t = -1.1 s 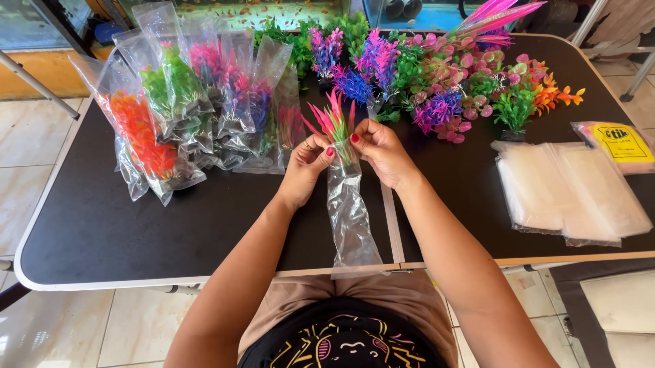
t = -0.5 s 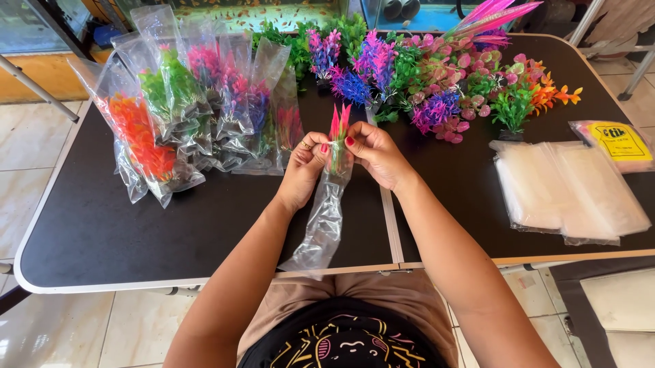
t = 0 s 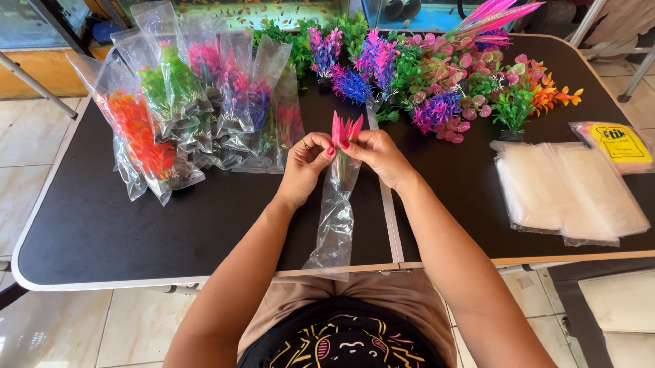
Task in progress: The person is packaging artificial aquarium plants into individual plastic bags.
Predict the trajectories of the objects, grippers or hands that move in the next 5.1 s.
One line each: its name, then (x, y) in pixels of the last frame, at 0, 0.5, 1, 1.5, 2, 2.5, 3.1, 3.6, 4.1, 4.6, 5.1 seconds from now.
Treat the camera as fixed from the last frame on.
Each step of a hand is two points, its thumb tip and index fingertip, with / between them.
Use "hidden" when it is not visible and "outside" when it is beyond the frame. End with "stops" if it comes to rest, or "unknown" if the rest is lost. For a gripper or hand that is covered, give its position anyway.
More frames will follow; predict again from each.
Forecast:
pink spiky artificial plant: (344, 151) (340, 160) (341, 171) (335, 186) (341, 168) (348, 162) (367, 161) (372, 164) (358, 155) (352, 144) (351, 155)
clear plastic bag: (336, 213) (333, 213) (339, 217) (332, 218) (334, 197) (339, 189) (360, 175) (364, 174) (351, 164) (351, 151) (352, 159)
left hand: (340, 146)/(333, 149) (336, 144)/(330, 147) (339, 150)/(336, 144) (336, 147)/(335, 146) (359, 169)/(355, 165) (356, 173)/(356, 173) (354, 204)/(361, 191) (356, 195)/(365, 184) (355, 187)/(342, 180) (354, 173)/(351, 165) (364, 182)/(354, 177)
right hand: (335, 142)/(339, 149) (338, 140)/(336, 144) (343, 149)/(340, 157) (338, 145)/(338, 155) (344, 135)/(342, 137) (362, 119)/(361, 122) (386, 103)/(387, 103) (390, 103)/(391, 103) (392, 102)/(393, 102) (390, 97)/(398, 86) (368, 116)/(364, 117)

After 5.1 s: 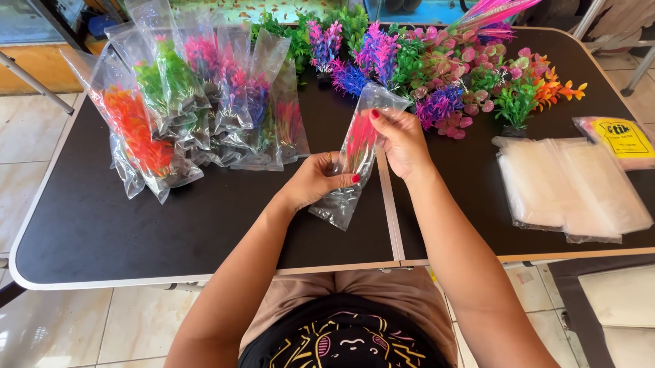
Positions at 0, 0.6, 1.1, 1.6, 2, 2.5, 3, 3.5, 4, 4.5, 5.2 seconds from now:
pink spiky artificial plant: (355, 151) (364, 157) (363, 168) (369, 171) (368, 168) (363, 146) (349, 126) (346, 132) (337, 133) (217, 57) (219, 70)
clear plastic bag: (356, 155) (365, 157) (368, 155) (381, 150) (388, 140) (391, 127) (375, 116) (368, 125) (371, 124) (223, 32) (215, 59)
left hand: (368, 179)/(358, 174) (367, 194)/(356, 180) (369, 186)/(359, 183) (369, 205)/(364, 193) (364, 202)/(361, 190) (353, 175)/(347, 163) (318, 133)/(312, 131) (316, 136)/(308, 133) (312, 132)/(302, 130) (204, 80)/(201, 98) (221, 96)/(214, 105)
right hand: (372, 111)/(368, 112) (388, 102)/(382, 102) (393, 101)/(387, 104) (409, 92)/(405, 94) (419, 88)/(416, 91) (446, 79)/(439, 81) (456, 82)/(454, 83) (436, 80)/(426, 93) (457, 80)/(454, 89) (416, 91)/(413, 97) (376, 113)/(376, 120)

